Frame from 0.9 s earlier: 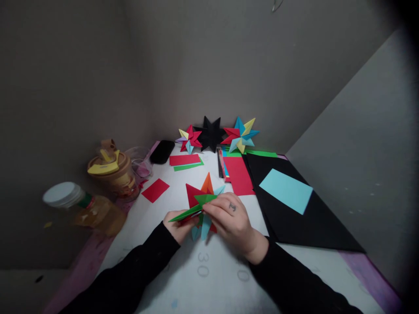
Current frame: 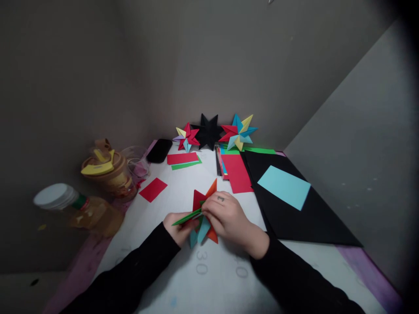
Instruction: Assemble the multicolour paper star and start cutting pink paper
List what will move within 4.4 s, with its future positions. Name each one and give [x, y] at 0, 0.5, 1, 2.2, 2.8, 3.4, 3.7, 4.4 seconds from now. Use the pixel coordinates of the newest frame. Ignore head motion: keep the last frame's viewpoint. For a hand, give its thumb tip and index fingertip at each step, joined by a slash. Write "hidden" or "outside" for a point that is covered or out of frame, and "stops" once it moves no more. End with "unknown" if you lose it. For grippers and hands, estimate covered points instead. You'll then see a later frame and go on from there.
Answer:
red, green, orange and blue paper star: [202, 214] [203, 216] [190, 196] [199, 207] [196, 199] [196, 200] [196, 200] [197, 205]
left hand: [199, 221]/[199, 229] [202, 222]/[204, 211] [187, 203]/[186, 197] [192, 212]/[198, 202] [189, 209]/[194, 202] [190, 210]/[195, 210] [189, 209]/[193, 205] [193, 211]/[196, 203]
right hand: [208, 209]/[203, 215] [204, 203]/[212, 210] [211, 192]/[230, 167] [212, 209]/[215, 212] [211, 208]/[208, 202] [212, 212]/[204, 214] [210, 212]/[201, 214] [209, 204]/[204, 189]

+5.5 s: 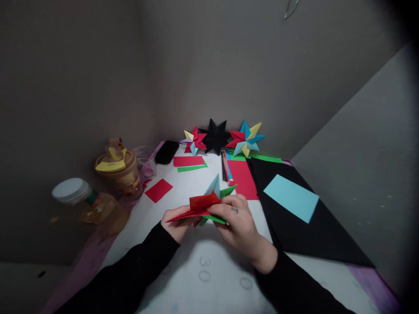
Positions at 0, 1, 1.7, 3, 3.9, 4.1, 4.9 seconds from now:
red, green, orange and blue paper star: [206, 205] [207, 205] [206, 203] [207, 209] [212, 214] [211, 215] [201, 202]
left hand: [199, 215]/[204, 214] [197, 215]/[200, 207] [197, 212]/[202, 204] [201, 218]/[208, 211] [203, 221]/[207, 215] [203, 219]/[205, 213] [191, 201]/[196, 206]
right hand: [219, 215]/[209, 213] [214, 211]/[211, 209] [214, 216]/[208, 205] [214, 214]/[209, 211] [216, 207]/[221, 214] [216, 207]/[218, 200] [213, 206]/[206, 196]

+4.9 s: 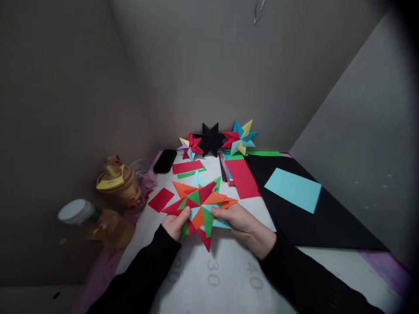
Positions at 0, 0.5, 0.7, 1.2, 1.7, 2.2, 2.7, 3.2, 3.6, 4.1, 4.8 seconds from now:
red, green, orange and blue paper star: [200, 207] [212, 219] [209, 222] [200, 209] [202, 212] [201, 211] [202, 210] [202, 212] [204, 214] [205, 213] [202, 208]
left hand: [191, 207]/[197, 210] [196, 226]/[206, 215] [205, 227]/[210, 219] [197, 217]/[201, 210] [199, 220]/[204, 210] [199, 218]/[203, 210] [198, 221]/[199, 213] [197, 219]/[200, 208] [198, 224]/[204, 210] [200, 228]/[204, 210] [197, 220]/[203, 210]
right hand: [210, 209]/[204, 200] [224, 217]/[217, 210] [219, 221]/[211, 214] [225, 217]/[219, 212] [218, 222]/[205, 224] [216, 224]/[203, 224] [216, 223]/[202, 223] [213, 220]/[203, 217] [211, 218]/[203, 218] [216, 211]/[216, 221] [210, 217]/[205, 212]

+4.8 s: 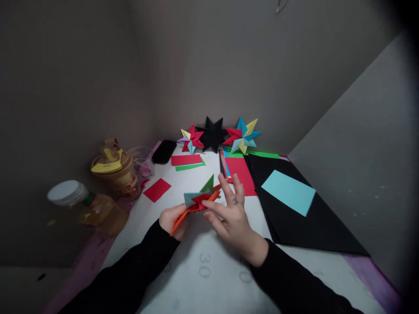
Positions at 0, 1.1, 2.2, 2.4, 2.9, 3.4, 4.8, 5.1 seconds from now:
right hand: [208, 210]/[203, 205] [218, 204]/[215, 200] [212, 211]/[216, 197] [217, 207]/[219, 206] [211, 210]/[203, 204] [215, 213]/[202, 208] [209, 214]/[207, 213] [215, 207]/[212, 203]

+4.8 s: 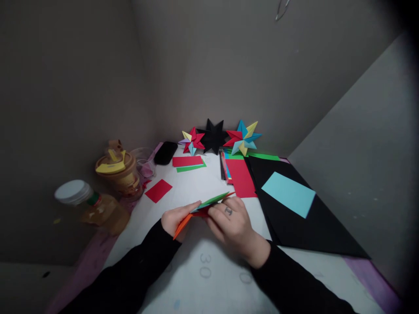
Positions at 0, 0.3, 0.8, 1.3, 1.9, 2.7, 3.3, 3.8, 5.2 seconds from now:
red, green, orange and blue paper star: [203, 207] [201, 204] [202, 204] [204, 206] [203, 203] [207, 208] [201, 204] [203, 201] [209, 224]
left hand: [193, 217]/[200, 204] [192, 211]/[198, 202] [195, 212]/[202, 204] [192, 219]/[198, 202] [197, 212]/[204, 204] [204, 222]/[211, 213] [191, 204]/[195, 198] [187, 204]/[197, 195] [193, 217]/[187, 190]
right hand: [210, 215]/[208, 214] [216, 207]/[214, 204] [214, 208]/[209, 205] [212, 211]/[210, 210] [211, 208]/[207, 207] [216, 207]/[213, 212] [227, 189]/[238, 170] [217, 198]/[213, 189] [220, 214]/[217, 202]

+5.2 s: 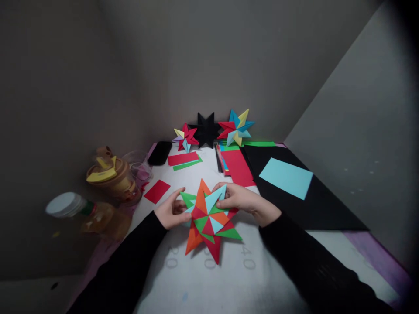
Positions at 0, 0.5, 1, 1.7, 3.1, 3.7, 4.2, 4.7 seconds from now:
red, green, orange and blue paper star: [208, 218] [206, 227] [207, 207] [198, 199] [200, 201] [197, 198] [199, 201] [200, 197]
left hand: [192, 214]/[185, 188] [196, 213]/[185, 193] [200, 216]/[205, 214] [192, 209]/[197, 203] [191, 209]/[196, 201] [184, 214]/[190, 196] [182, 218]/[196, 202] [185, 209]/[192, 196]
right hand: [217, 208]/[214, 196] [215, 216]/[209, 203] [217, 199]/[217, 188] [213, 203]/[210, 194] [209, 203]/[206, 202] [207, 200]/[203, 194] [204, 202]/[206, 193] [216, 189]/[208, 198]

